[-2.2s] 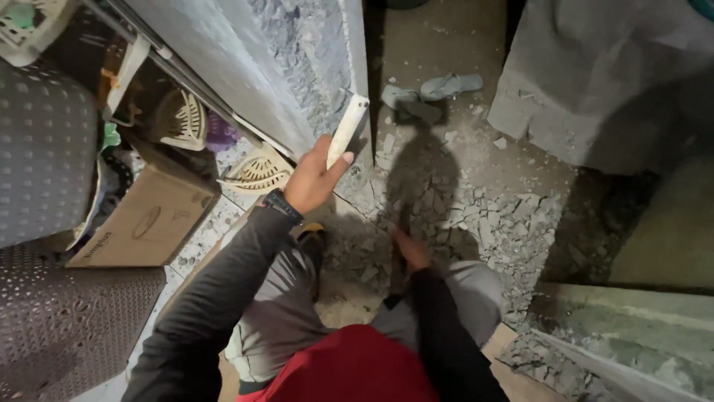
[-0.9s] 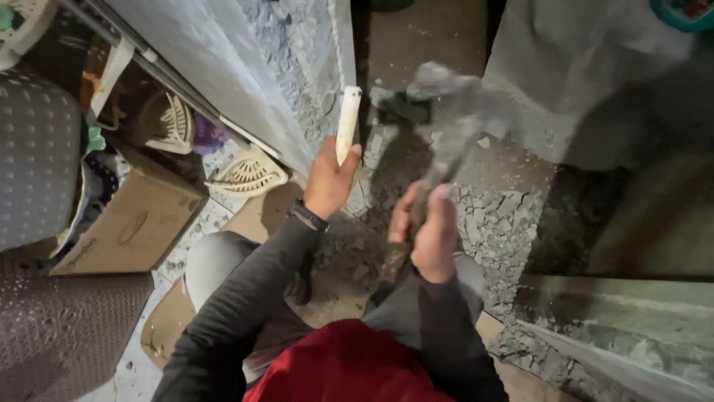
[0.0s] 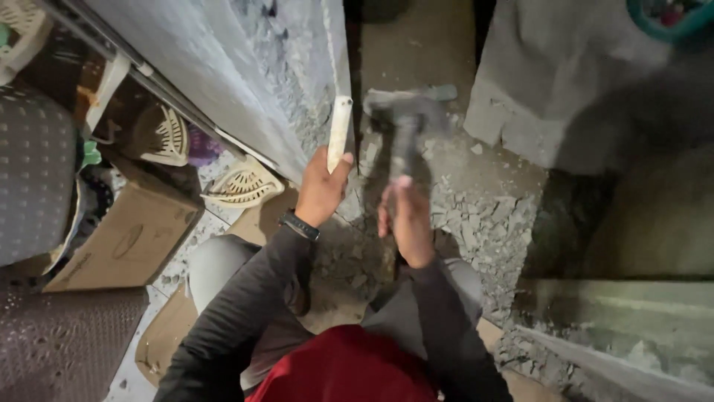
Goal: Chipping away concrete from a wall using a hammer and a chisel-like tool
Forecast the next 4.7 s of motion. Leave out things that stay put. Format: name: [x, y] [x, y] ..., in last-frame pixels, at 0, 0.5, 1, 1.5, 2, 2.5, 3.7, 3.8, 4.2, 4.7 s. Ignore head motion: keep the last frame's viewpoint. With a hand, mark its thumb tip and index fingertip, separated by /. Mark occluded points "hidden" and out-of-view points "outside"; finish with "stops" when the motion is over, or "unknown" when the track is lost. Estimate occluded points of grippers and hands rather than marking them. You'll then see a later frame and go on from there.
claw hammer: [403, 162] [420, 152] [434, 149] [497, 175] [550, 187] [470, 178] [391, 259] [388, 258] [390, 268] [406, 203]
white-handled chisel tool: [338, 134] [335, 126] [333, 124] [334, 126] [335, 126] [336, 131] [342, 132] [353, 176] [327, 136] [334, 135]
left hand: [350, 151]/[341, 165] [346, 148]/[340, 163] [344, 146]/[338, 160] [346, 148]/[335, 158] [349, 149]/[337, 161] [346, 149]/[336, 165] [348, 166]/[340, 158] [347, 184]/[342, 176] [341, 153]/[328, 154] [341, 157]/[326, 156]
right hand: [411, 178]/[384, 205] [420, 173]/[393, 198] [423, 170]/[390, 193] [462, 184]/[420, 189] [475, 179]/[440, 189] [418, 175]/[395, 199] [381, 244]/[386, 247] [380, 249]/[381, 255] [381, 263]/[383, 267] [389, 229]/[394, 221]

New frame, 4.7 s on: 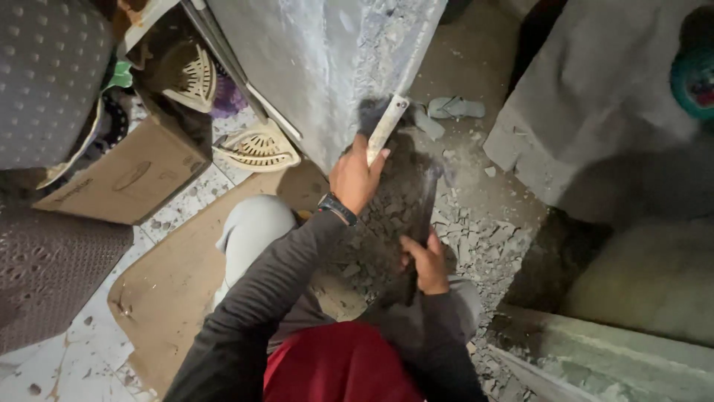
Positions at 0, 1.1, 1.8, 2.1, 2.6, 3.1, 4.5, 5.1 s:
claw hammer: [426, 218] [453, 206] [426, 243] hidden hidden hidden [401, 223] [393, 163]
white-handled chisel tool: [385, 130] [385, 138] [410, 183] [421, 207] [426, 193] [458, 210] [314, 136] [333, 134]
left hand: [386, 154]/[368, 148] [383, 165]/[371, 157] [386, 185]/[395, 170] [416, 215]/[412, 207] [425, 210]/[418, 209] [458, 225]/[450, 216] [316, 154]/[325, 161] [331, 152]/[340, 166]
right hand: [402, 238]/[408, 231] [424, 213]/[415, 226] [413, 250]/[414, 257] [418, 235]/[416, 240] [397, 221]/[392, 224] [396, 206]/[394, 208] [395, 235]/[398, 241] [401, 185]/[395, 211]

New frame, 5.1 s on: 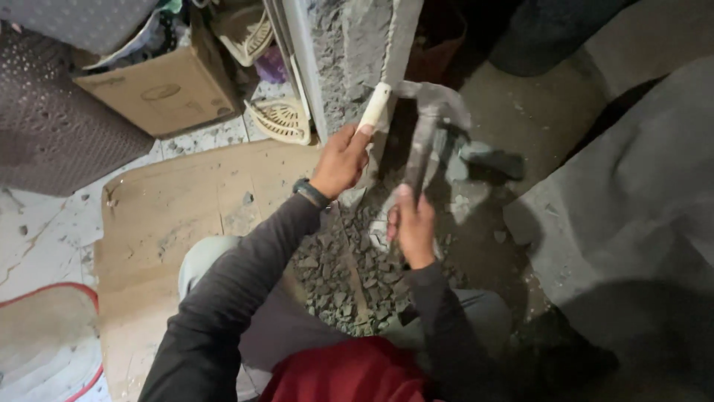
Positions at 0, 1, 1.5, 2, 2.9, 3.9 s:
claw hammer: [418, 162] [433, 175] [419, 167] [403, 164] [420, 205] [427, 168]
white-handled chisel tool: [374, 111] [361, 107] [359, 112] [359, 118] [374, 129] [386, 113]
left hand: [364, 127]/[366, 145] [356, 125]/[355, 142] [365, 148]/[353, 148] [357, 151]/[350, 150] [370, 157]/[355, 149] [392, 138]/[372, 144]
right hand: [416, 186]/[399, 210] [410, 188]/[389, 211] [407, 192]/[391, 212] [402, 195]/[385, 221] [395, 234]/[395, 240] [427, 199]/[392, 212]

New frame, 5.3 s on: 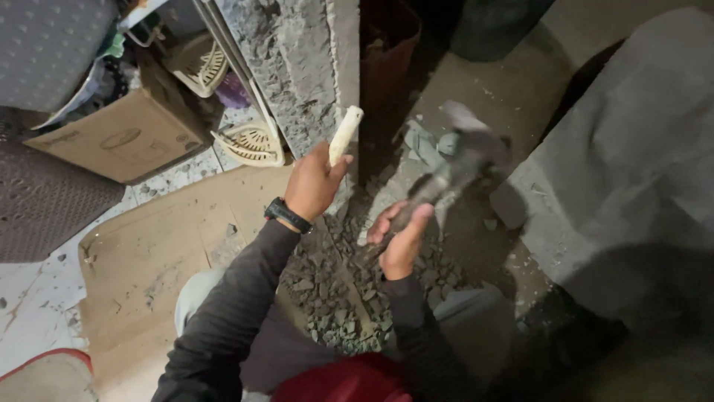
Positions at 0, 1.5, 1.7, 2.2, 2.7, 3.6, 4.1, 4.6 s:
claw hammer: [428, 190] [372, 177] [425, 194] [414, 200] [361, 193] [418, 194] [425, 198] [389, 176]
right hand: [421, 207]/[381, 215] [387, 199]/[358, 220] [414, 216]/[374, 224] [415, 206]/[378, 217] [378, 200]/[352, 230] [426, 202]/[388, 218] [413, 206]/[375, 219] [406, 197]/[376, 214]

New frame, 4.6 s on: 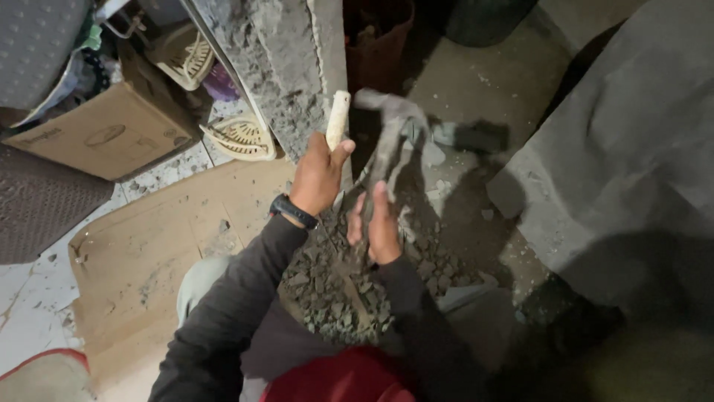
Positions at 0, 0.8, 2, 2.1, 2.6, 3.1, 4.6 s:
claw hammer: [382, 168] [377, 172] [393, 169] [411, 182] [387, 168] [369, 170] [287, 233]
white-handled chisel tool: [337, 121] [332, 125] [327, 126] [328, 126] [333, 123] [331, 123] [332, 216]
left hand: [349, 146]/[326, 157] [346, 145]/[324, 156] [344, 145]/[319, 157] [345, 146]/[320, 157] [347, 145]/[321, 155] [344, 146]/[320, 156] [309, 228]/[310, 225]
right hand: [399, 189]/[370, 207] [393, 187]/[365, 212] [399, 187]/[365, 207] [403, 189]/[368, 205] [396, 188]/[362, 210] [385, 190]/[355, 211] [337, 294]/[341, 287]

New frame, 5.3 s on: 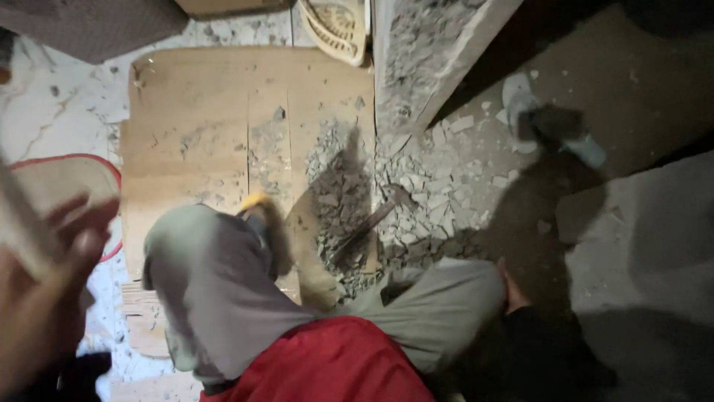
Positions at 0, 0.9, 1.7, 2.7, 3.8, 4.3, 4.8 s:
white-handled chisel tool: [25, 223] [339, 208] [27, 290] hidden hidden outside outside
left hand: [105, 242]/[95, 195] [317, 227]/[323, 205] outside unknown
right hand: [500, 256]/[493, 254] [410, 290]/[421, 288] outside outside unknown

